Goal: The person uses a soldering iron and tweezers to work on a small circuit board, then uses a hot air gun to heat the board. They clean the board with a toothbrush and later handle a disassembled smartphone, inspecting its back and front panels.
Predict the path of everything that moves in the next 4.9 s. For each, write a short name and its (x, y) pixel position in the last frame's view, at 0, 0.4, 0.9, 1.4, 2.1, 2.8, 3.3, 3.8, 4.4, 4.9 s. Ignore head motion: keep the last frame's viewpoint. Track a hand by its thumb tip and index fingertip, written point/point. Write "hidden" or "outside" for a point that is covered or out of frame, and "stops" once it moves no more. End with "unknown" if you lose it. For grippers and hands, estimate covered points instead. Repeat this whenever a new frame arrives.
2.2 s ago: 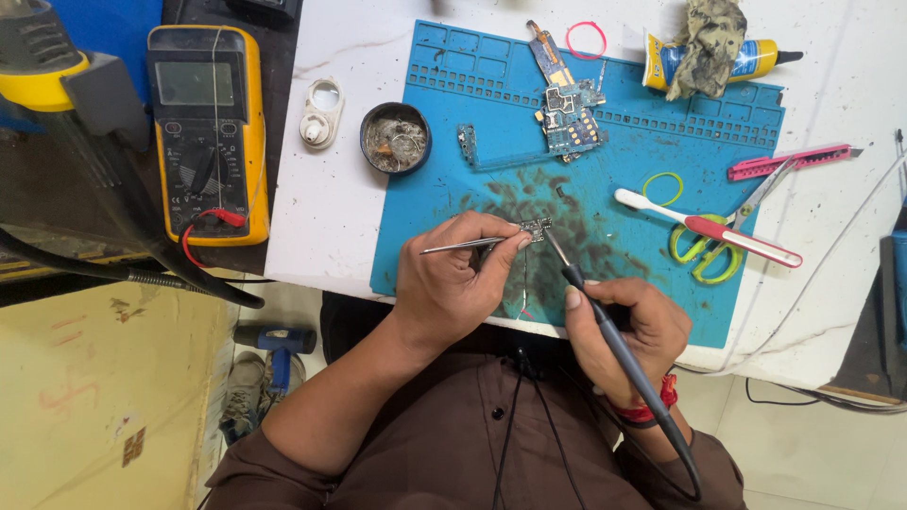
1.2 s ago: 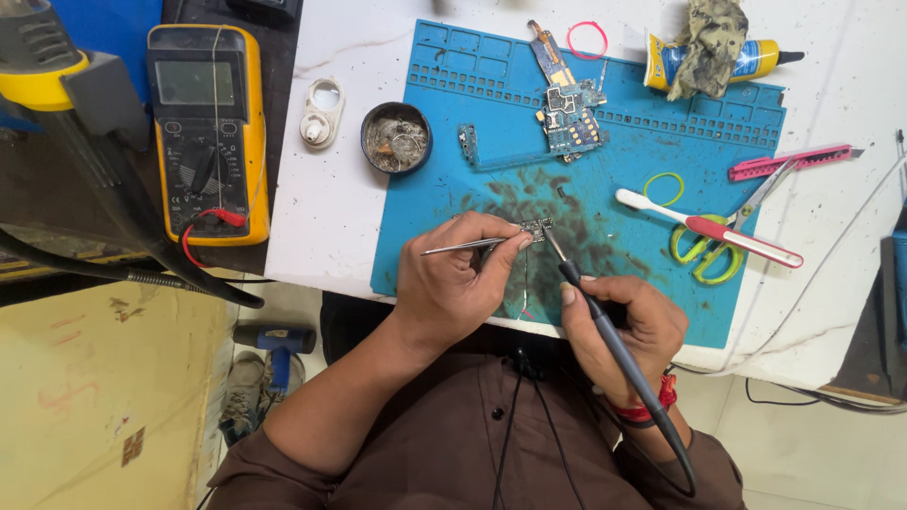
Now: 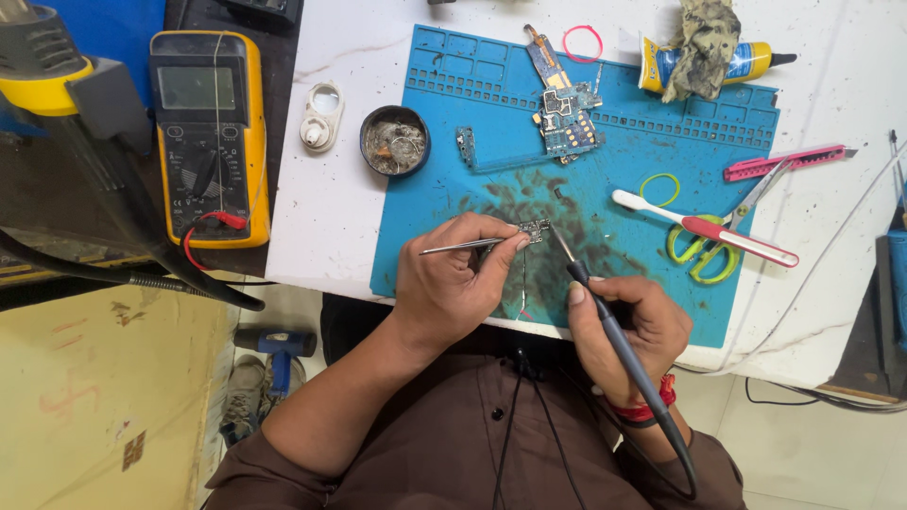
soldering iron: (612, 329) (609, 328) (612, 327) (616, 332) (627, 334) (630, 362) (646, 345) (676, 381) (530, 218) outside
metal tweezers: (472, 245) (472, 244) (474, 243) (471, 243) (470, 237) (492, 236) (472, 239) (474, 260) (383, 293) (286, 385)
small narrow circuit board: (530, 231) (530, 230) (533, 228) (534, 230) (541, 233) (553, 238) (548, 236) (544, 249) (507, 242) (507, 242)
left hand: (522, 237)/(511, 234) (523, 237)/(513, 235) (525, 236)/(511, 234) (525, 235)/(513, 232) (530, 235)/(521, 231) (539, 237)/(525, 234) (531, 244)/(519, 244) (534, 265)/(517, 270) (448, 289)/(433, 271) (346, 363)/(319, 347)
right hand: (578, 285)/(597, 280) (576, 284)/(594, 280) (577, 281)/(596, 277) (580, 279)/(598, 276) (584, 283)/(600, 278) (588, 288)/(607, 284) (606, 290)/(619, 290) (637, 318)/(651, 321) (466, 148)/(475, 99) outside

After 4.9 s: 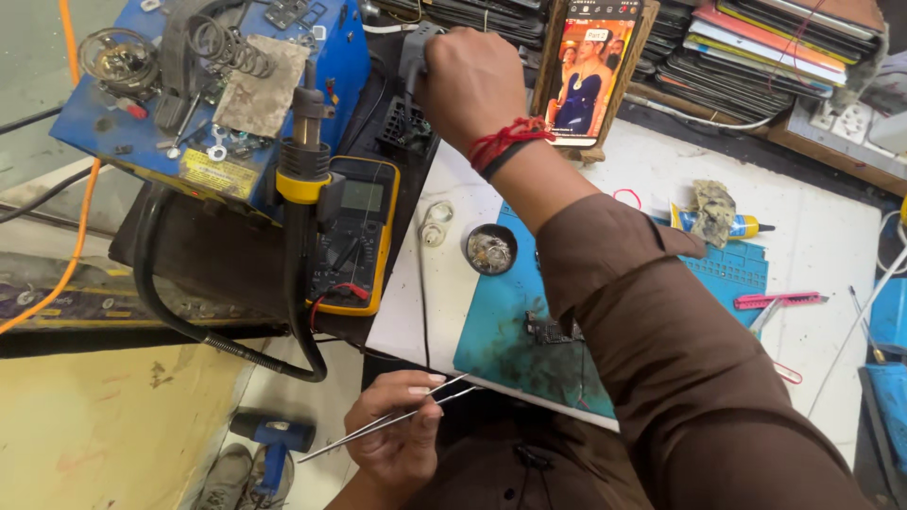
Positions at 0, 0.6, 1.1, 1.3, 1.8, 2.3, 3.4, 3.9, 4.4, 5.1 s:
soldering iron: (421, 68) (399, 60) stops
metal tweezers: (385, 419) (467, 417) (558, 343) (563, 341) (587, 281) (579, 298) (618, 331) (659, 326) (741, 254) (751, 247)
small narrow circuit board: (550, 330) (550, 330) (550, 330) (581, 325) (591, 268) (576, 235) stops
large blue L-shaped circuit board: (619, 235) (619, 235) (619, 235) (619, 235) (636, 246) (612, 229) stops
left hand: (435, 404)/(415, 389) (513, 412)/(499, 403) (562, 352)/(542, 346) (565, 336)/(547, 326) (566, 284)/(558, 276) (587, 309)/(562, 322) (607, 343)/(586, 346) (574, 297)/(580, 268) (591, 297)/(593, 271) (598, 298)/(595, 275)
right hand: (417, 73)/(438, 71) (431, 115)/(438, 71) (561, 159)/(584, 114) (618, 203)/(644, 167) (678, 345)/(700, 320) (624, 322)/(637, 303) (600, 336)/(601, 315) (629, 322)/(637, 322) (706, 264)/(732, 271) (842, 254)/(869, 226)

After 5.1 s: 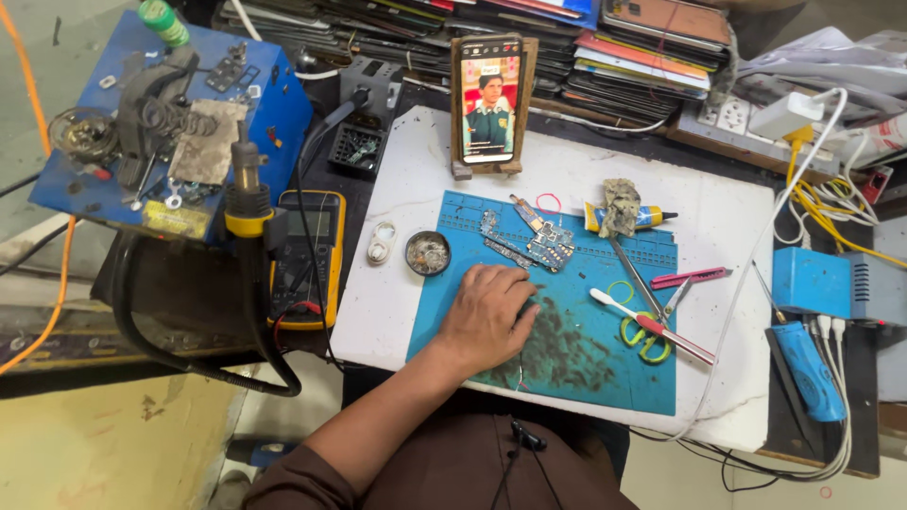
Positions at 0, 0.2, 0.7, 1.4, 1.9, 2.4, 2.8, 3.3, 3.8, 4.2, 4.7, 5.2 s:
smartphone with cracked screen: hidden hidden (525, 283) (464, 281) (480, 307) (487, 303) (452, 309) (468, 308) (472, 307) (473, 307) (485, 306) (484, 294)
green phone back cover: hidden hidden hidden hidden hidden hidden (457, 309) (470, 308) (473, 307) (474, 307) (491, 306) (486, 294)
white and teal packet: hidden hidden hidden (685, 297) (648, 293) stops
left hand: (535, 312)/(531, 291) (537, 315)/(532, 297) (528, 313)/(531, 239) (390, 237)/(485, 218) (414, 246)/(515, 261) (410, 251)/(515, 265) (432, 262)/(482, 304) (435, 247)/(501, 311) (434, 247)/(512, 311) (432, 247)/(524, 305) (440, 246)/(521, 255) (432, 247)/(505, 237)
right hand: (731, 259)/(749, 234) (715, 273)/(729, 243) (564, 338)/(563, 295) (674, 337)/(672, 296) (557, 339)/(577, 308) (542, 346)/(556, 318) (541, 342)/(558, 319) stops

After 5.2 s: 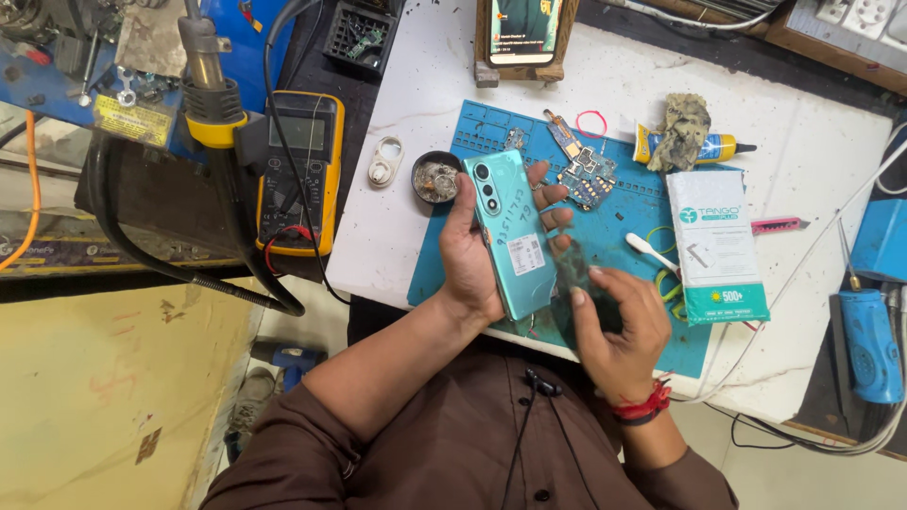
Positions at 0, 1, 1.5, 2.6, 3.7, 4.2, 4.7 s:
smartphone with cracked screen: (510, 235) (484, 251) (518, 256) (529, 256) (522, 262) (519, 282) (525, 262)
green phone back cover: (513, 235) (538, 253) (671, 224) (686, 231) stops
left hand: (453, 176)/(541, 168) (441, 197)/(545, 181) (427, 197)/(572, 193) (469, 191)/(563, 219) (461, 196)/(559, 247) (468, 198)/(557, 248) (480, 189)/(560, 232)
right hand: (577, 290)/(592, 269) (598, 306)/(593, 300) (693, 288)/(700, 265) (566, 304)/(562, 279) (561, 307)/(553, 290) (575, 292)/(578, 289) (522, 337)/(545, 302)

